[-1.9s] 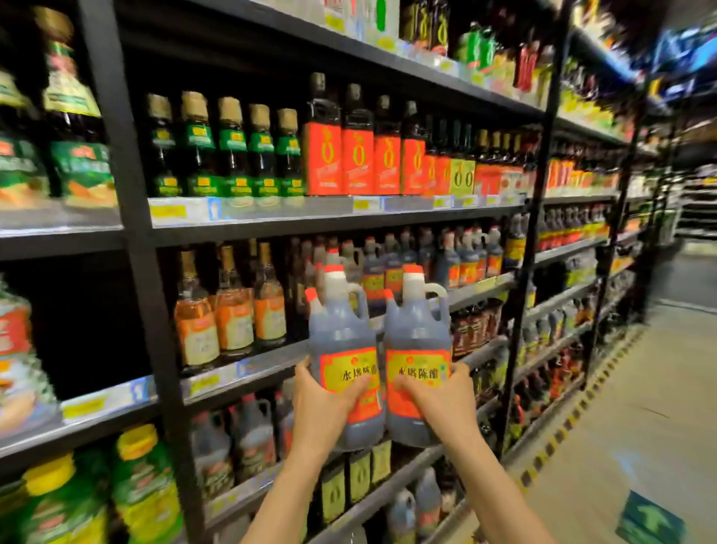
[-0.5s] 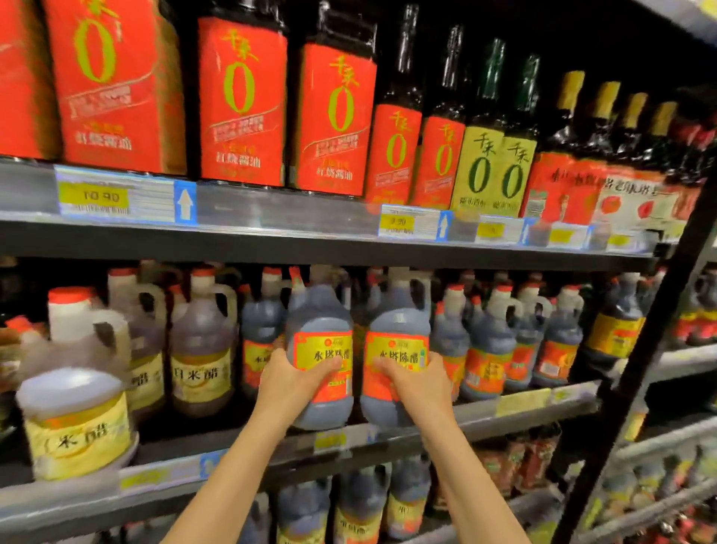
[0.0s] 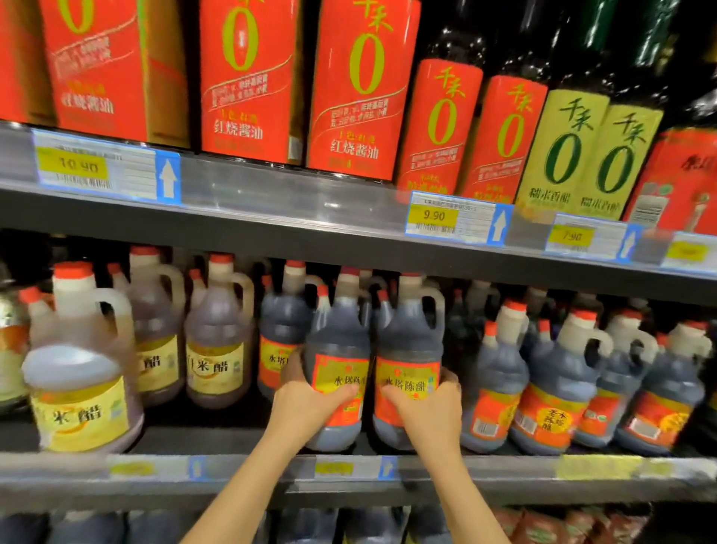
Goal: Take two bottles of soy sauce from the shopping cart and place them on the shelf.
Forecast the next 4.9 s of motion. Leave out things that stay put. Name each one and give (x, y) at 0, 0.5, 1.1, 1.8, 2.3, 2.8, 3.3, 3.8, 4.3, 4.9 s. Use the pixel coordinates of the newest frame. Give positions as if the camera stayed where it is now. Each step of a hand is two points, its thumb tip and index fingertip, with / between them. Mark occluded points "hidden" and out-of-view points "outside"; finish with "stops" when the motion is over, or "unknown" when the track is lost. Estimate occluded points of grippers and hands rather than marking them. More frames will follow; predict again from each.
dark vinegar jug with yellow and orange label: (338, 365) (347, 370) (362, 371) (361, 379) (361, 379) hidden hidden hidden hidden hidden
dark vinegar jug with yellow and orange label: (408, 365) (417, 369) (429, 375) (430, 380) hidden hidden hidden hidden hidden hidden
left hand: (353, 386)/(302, 348) (358, 390)/(313, 346) (384, 407)/(336, 383) (297, 405)/(281, 365) outside unknown
right hand: (382, 387)/(429, 372) (392, 395)/(436, 380) (399, 404)/(448, 397) (360, 434)/(383, 418) outside unknown

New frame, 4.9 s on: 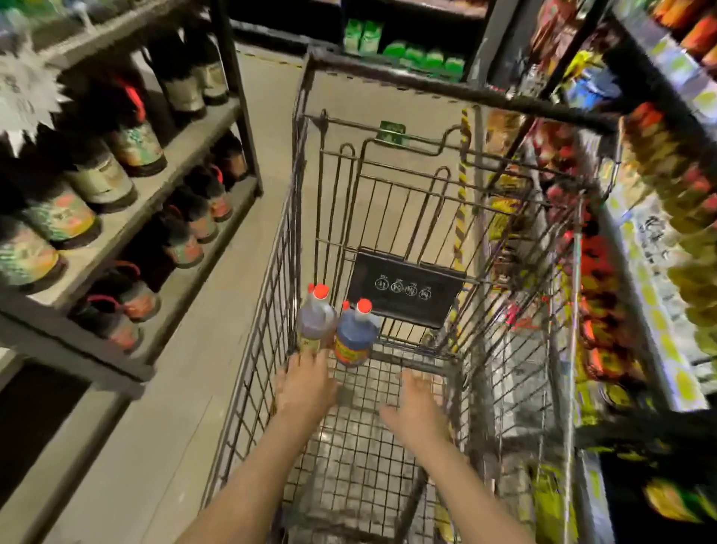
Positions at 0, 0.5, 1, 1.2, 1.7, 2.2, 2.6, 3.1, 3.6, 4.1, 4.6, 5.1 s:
pale rice vinegar jug with yellow label: (316, 322) (317, 318) (325, 325) (328, 327) (343, 336) (364, 326) (376, 399) hidden hidden hidden hidden hidden
dark vinegar jug with yellow and orange label: (355, 334) (357, 332) (381, 340) (397, 346) (392, 345) (421, 356) (532, 504) hidden hidden hidden hidden hidden
left hand: (335, 377)/(325, 349) (328, 337)/(299, 315) (343, 344)/(308, 320) (348, 350)/(315, 315) (367, 356)/(333, 336) (387, 365)/(356, 346) (410, 506)/(342, 378) unknown
right hand: (378, 398)/(399, 373) (344, 346)/(370, 333) (372, 348)/(385, 336) (377, 363)/(398, 344) (367, 366)/(397, 345) (393, 372)/(435, 362) (449, 502)/(559, 519) unknown

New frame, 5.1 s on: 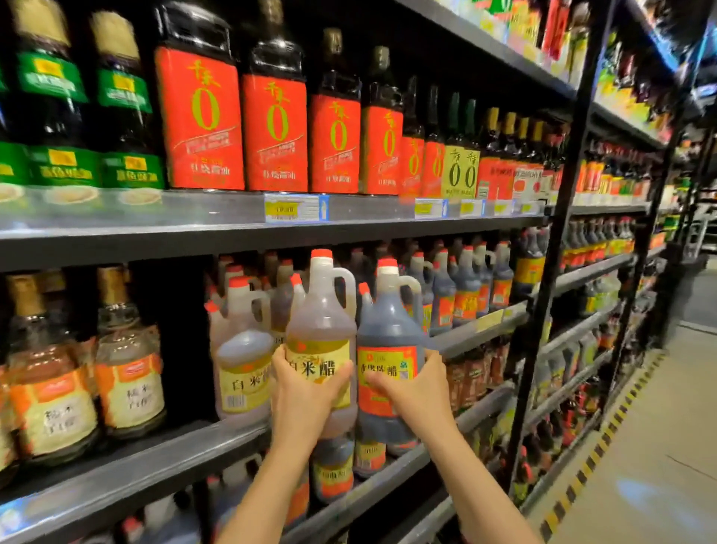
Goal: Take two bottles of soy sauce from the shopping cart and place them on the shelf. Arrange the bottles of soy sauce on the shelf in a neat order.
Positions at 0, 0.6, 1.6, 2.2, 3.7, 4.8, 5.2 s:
dark vinegar jug with yellow and orange label: (416, 297) (416, 297) (416, 297) (416, 297) (416, 297) (390, 303) (387, 307)
pale rice vinegar jug with yellow label: (320, 348) (321, 323) (305, 327) (307, 330) (316, 329) stops
dark vinegar jug with yellow and orange label: (390, 357) (373, 309) (349, 316) (355, 318) (357, 316) (347, 319) (346, 319)
left hand: (349, 365)/(290, 342) (344, 321)/(290, 315) (336, 339)/(276, 337) (331, 350)/(272, 336) (312, 306)/(292, 286) (366, 332)/(356, 302) (367, 333)/(357, 304)
right hand: (359, 375)/(404, 356) (355, 326)/(375, 304) (333, 339)/(360, 322) (345, 344)/(367, 330) (356, 283)/(357, 260) (377, 323)/(390, 282) (374, 327)/(391, 295)

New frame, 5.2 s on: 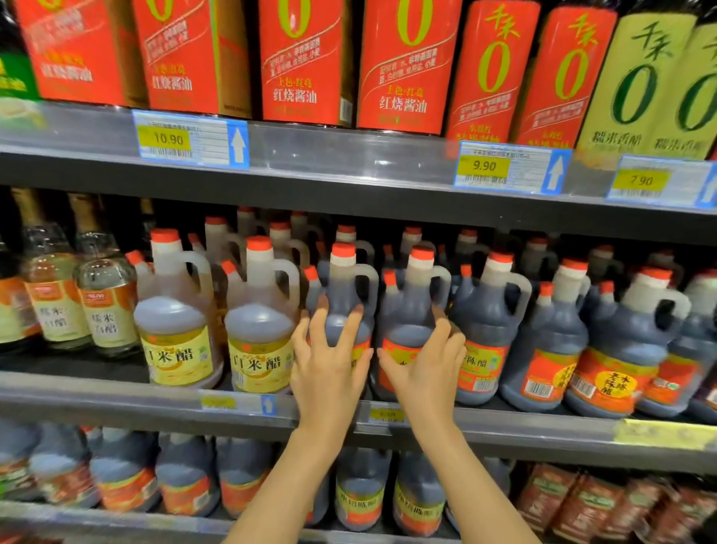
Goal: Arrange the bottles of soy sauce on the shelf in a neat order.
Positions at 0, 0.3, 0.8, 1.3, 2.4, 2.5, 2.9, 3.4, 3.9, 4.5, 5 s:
left hand: (366, 355)/(353, 308) (304, 351)/(294, 320) (283, 362)/(281, 317) (311, 365)/(302, 327) (350, 368)/(345, 318) (350, 369)/(346, 317) (450, 386)/(444, 348) (498, 362)/(435, 323) (507, 363)/(434, 332) (513, 379)/(438, 336) (652, 401)/(610, 365)
right hand: (380, 350)/(434, 313) (380, 351)/(436, 315) (378, 352)/(433, 316) (379, 354)/(435, 311) (376, 351)/(432, 311) (376, 351)/(433, 310) (480, 362)/(523, 332) (527, 368)/(573, 348) (519, 362)/(579, 347) (522, 370)/(591, 352) (679, 383)/outside

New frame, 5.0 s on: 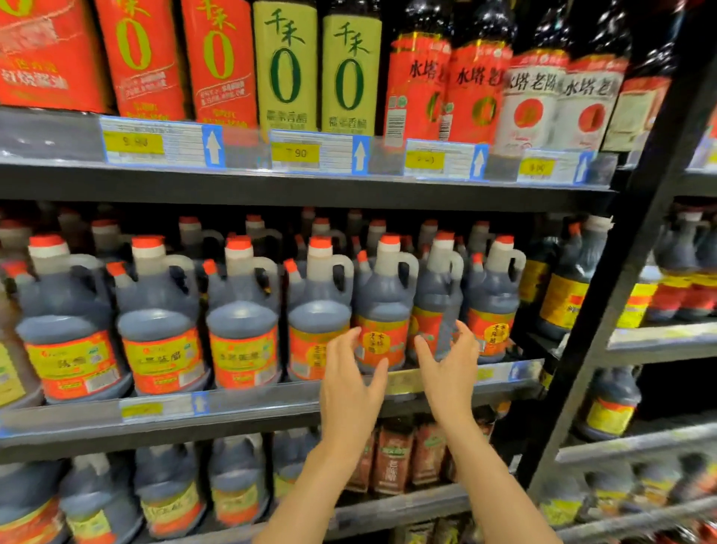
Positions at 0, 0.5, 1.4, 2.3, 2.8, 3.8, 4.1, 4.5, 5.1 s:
left hand: (381, 352)/(355, 326) (400, 338)/(351, 316) (412, 342)/(352, 319) (406, 342)/(346, 320) (407, 342)/(347, 318) (426, 438)/(422, 376) (423, 441)/(422, 375) (414, 470)/(407, 404) outside
right hand: (418, 334)/(454, 319) (417, 327)/(455, 302) (419, 326)/(453, 310) (427, 346)/(456, 309) (431, 346)/(448, 313) (467, 327)/(510, 303) (472, 332)/(518, 306) (483, 345)/(529, 323) (331, 543)/(358, 496)

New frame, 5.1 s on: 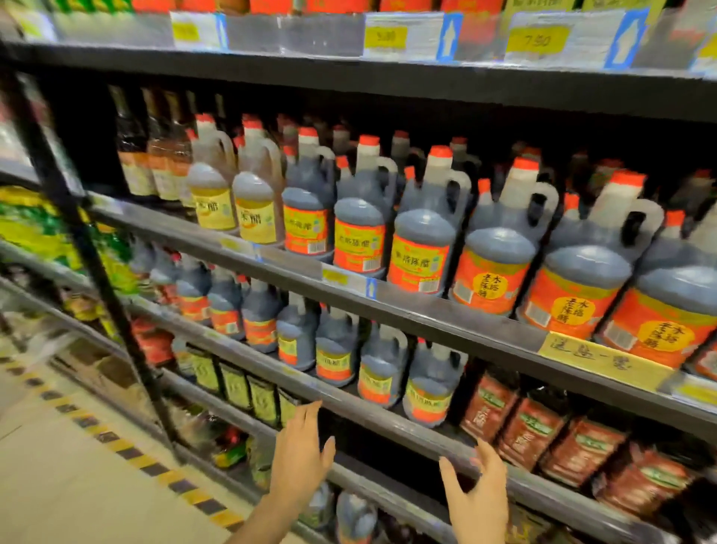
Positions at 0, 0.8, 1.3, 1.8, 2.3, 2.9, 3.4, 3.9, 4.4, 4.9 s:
left hand: (337, 421)/(319, 387) (394, 384)/(366, 354) (399, 384)/(364, 358) (302, 359)/(283, 341) (308, 349)/(286, 328) (309, 346)/(278, 322) (307, 347)/(278, 323) (337, 381)/(320, 362) (397, 388)/(369, 353) (395, 391)/(369, 357)
right hand: (438, 454)/(475, 437) (404, 386)/(444, 391) (411, 401)/(445, 400) (331, 409)/(356, 384) (311, 348)/(354, 349) (315, 349)/(360, 357) (312, 350)/(357, 356) (358, 400)/(384, 388) (413, 392)/(458, 391) (412, 395)/(453, 392)

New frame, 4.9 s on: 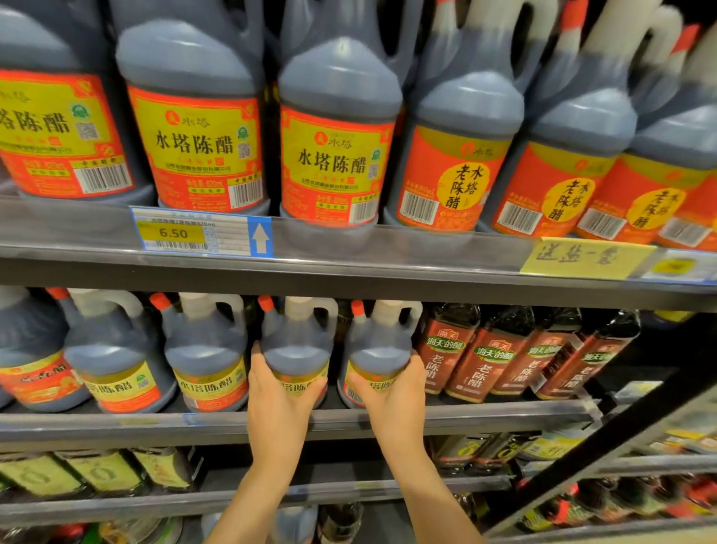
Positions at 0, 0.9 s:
dark vinegar jug with pale yellow label: (298, 348) (575, 541)
dark vinegar jug with pale yellow label: (378, 351) (646, 493)
left hand: (323, 380)/(271, 348) outside
right hand: (349, 376)/(394, 350) outside

